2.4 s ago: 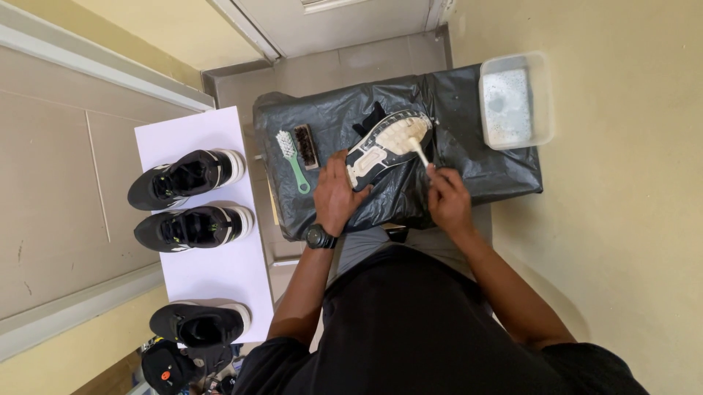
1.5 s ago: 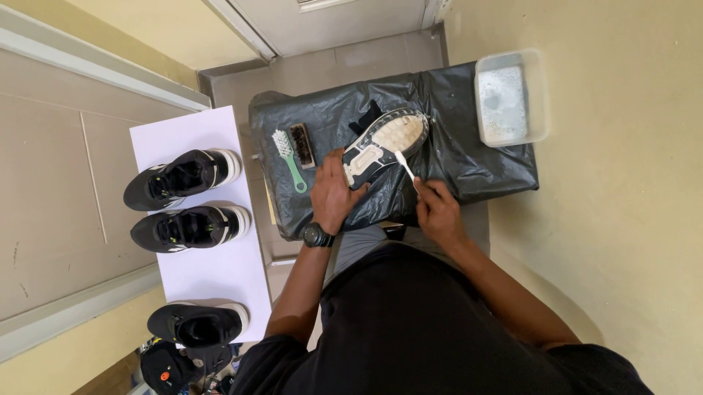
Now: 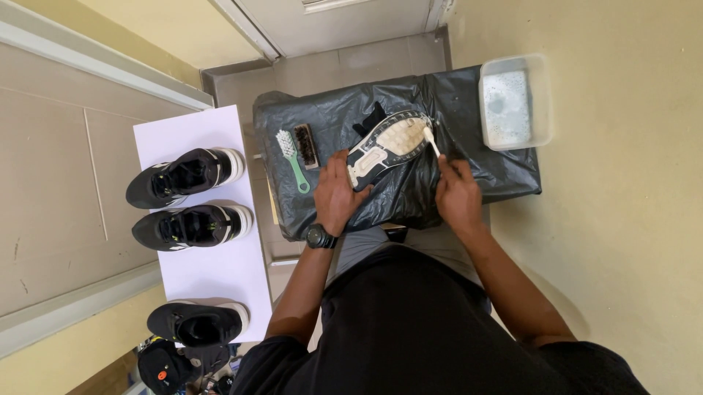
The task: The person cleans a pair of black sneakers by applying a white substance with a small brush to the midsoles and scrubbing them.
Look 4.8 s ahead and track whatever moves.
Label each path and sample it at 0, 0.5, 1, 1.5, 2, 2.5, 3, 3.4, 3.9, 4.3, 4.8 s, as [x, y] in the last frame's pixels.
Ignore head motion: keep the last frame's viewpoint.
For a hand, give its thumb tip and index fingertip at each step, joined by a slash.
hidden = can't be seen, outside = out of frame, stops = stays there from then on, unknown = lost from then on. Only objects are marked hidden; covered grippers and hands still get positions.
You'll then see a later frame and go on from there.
white and yellow toothbrush: [437, 151] [433, 155] [418, 170] [436, 139] [428, 165] [435, 150] [435, 151] [411, 173] [387, 153] [417, 172] [398, 161]
right hand: [444, 177]/[439, 158] [439, 181]/[435, 162] [431, 196]/[423, 179] [444, 164]/[439, 146] [432, 192]/[428, 174] [438, 175]/[437, 157] [440, 178]/[437, 160] [425, 196]/[416, 183] [409, 166]/[393, 159] [439, 191]/[425, 183] [421, 177]/[403, 170]

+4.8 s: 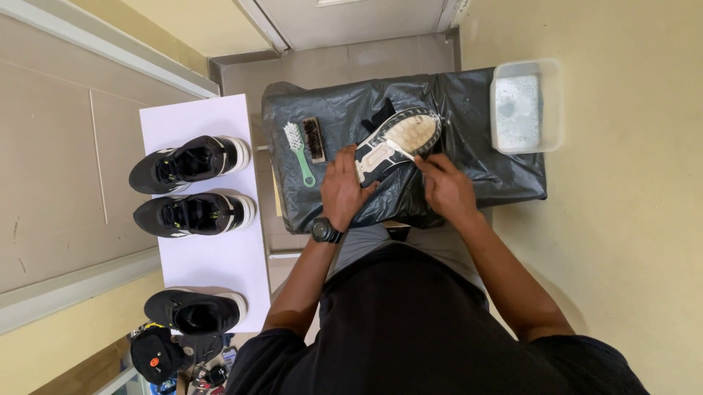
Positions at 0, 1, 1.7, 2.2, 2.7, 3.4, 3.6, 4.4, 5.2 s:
white and yellow toothbrush: [409, 155] [432, 165] [416, 160] [449, 156] [418, 171] [449, 149] [436, 169] [441, 136] [429, 137]
right hand: [431, 172]/[414, 165] [453, 185]/[439, 174] [438, 173]/[426, 169] [472, 172]/[455, 167] [436, 190]/[426, 182] [459, 171]/[453, 157] [441, 193]/[441, 179] [446, 158]/[445, 145] [434, 159]/[434, 147]

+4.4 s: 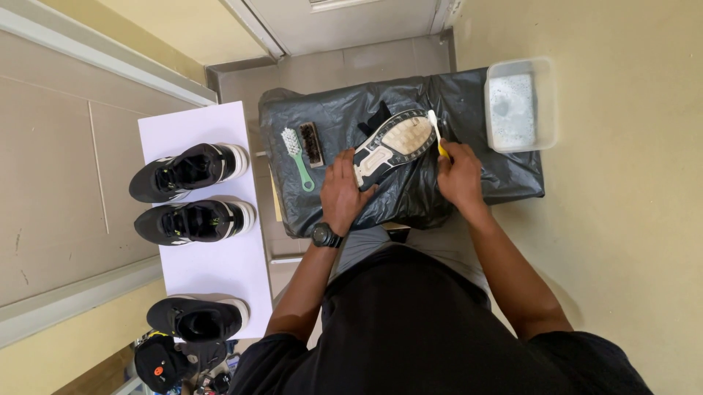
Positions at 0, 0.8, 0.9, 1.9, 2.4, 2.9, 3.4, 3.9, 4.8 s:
black sneaker with cream sole: [394, 147] [394, 149] [395, 151] [397, 150] [396, 150] [394, 148] [386, 150] [384, 150] [375, 146]
white and yellow toothbrush: [438, 135] [426, 136] [449, 130] [536, 142] [438, 171] [382, 190] [420, 158] [370, 187] [367, 173]
left hand: [375, 189]/[352, 149] [376, 189]/[354, 151] [375, 190]/[354, 152] [378, 191]/[354, 152] [377, 189]/[354, 151] [374, 186]/[353, 150] [372, 189]/[330, 150] [373, 194]/[334, 152] [365, 186]/[329, 145]
right hand: [443, 156]/[442, 144] [432, 158]/[431, 146] [452, 159]/[452, 146] [535, 171]/[540, 156] [446, 196]/[445, 178] [398, 208]/[388, 198] [430, 184]/[424, 165] [386, 203]/[374, 191] [383, 193]/[371, 180]

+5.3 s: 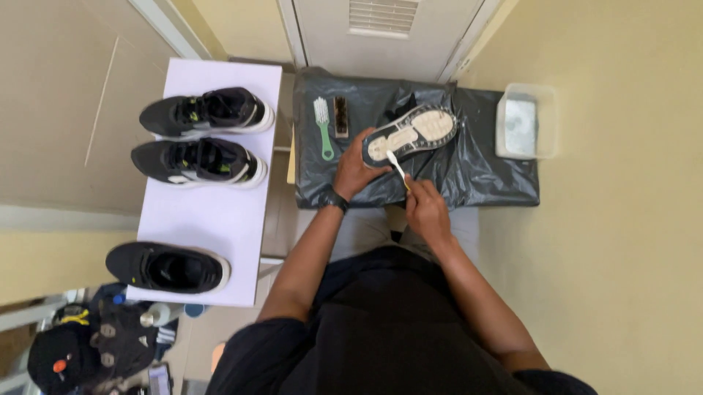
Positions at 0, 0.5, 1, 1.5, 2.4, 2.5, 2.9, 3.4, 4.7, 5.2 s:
white and yellow toothbrush: [401, 172] [425, 158] [423, 154] [406, 149] [421, 150] [425, 144] [529, 128] [550, 119] [401, 167] [399, 147]
right hand: [409, 191]/[404, 178] [435, 186]/[430, 167] [427, 178]/[425, 160] [417, 175]/[409, 158] [431, 173]/[429, 156] [433, 168]/[433, 151] [531, 157]/[535, 141] [550, 149]/[555, 131] [412, 191]/[406, 174] [415, 171]/[405, 152]

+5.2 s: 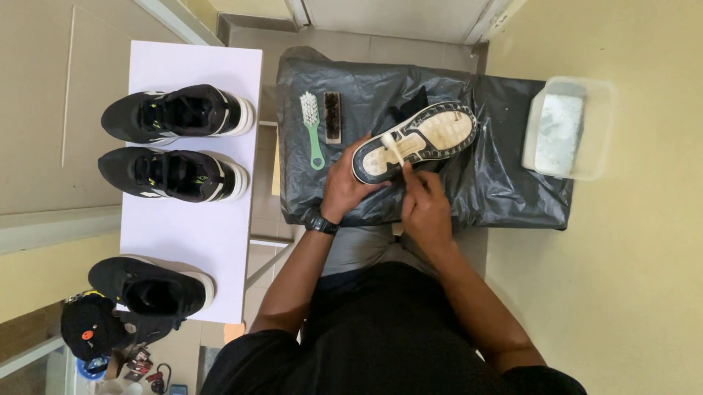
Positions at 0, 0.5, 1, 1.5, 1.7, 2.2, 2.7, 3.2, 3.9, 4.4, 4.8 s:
white and yellow toothbrush: [399, 157] [380, 166] [387, 161] [397, 156] [381, 169] [390, 192] [379, 167] [400, 143] [388, 182] [385, 161] [389, 190]
right hand: [416, 187]/[405, 165] [394, 196]/[384, 173] [406, 189]/[393, 169] [412, 186]/[402, 161] [398, 190]/[383, 173] [419, 205]/[399, 195] [403, 182]/[389, 169] [417, 167]/[409, 152] [413, 196]/[400, 189] [405, 181]/[392, 168] [410, 208]/[397, 197]

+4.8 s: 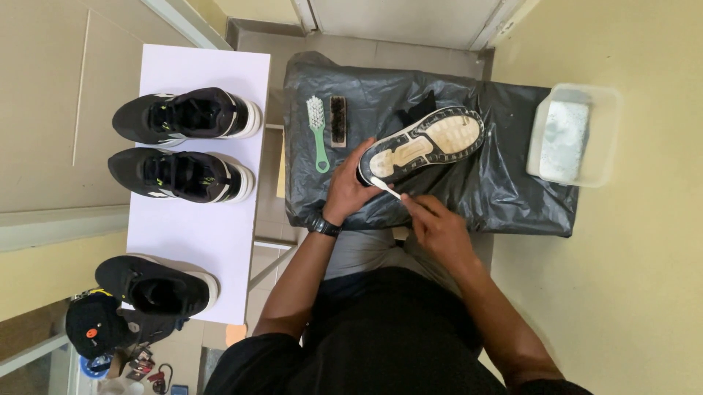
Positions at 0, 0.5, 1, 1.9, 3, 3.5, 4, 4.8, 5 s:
white and yellow toothbrush: [394, 193] [437, 177] [384, 198] [421, 179] [407, 182] [401, 163] [380, 193] [432, 146] [455, 136]
right hand: [415, 212]/[402, 200] [443, 200]/[442, 185] [394, 218]/[388, 203] [428, 202]/[426, 184] [419, 206]/[412, 190] [410, 187]/[405, 170] [404, 207]/[390, 198] [441, 172]/[438, 154] [460, 162]/[459, 144]

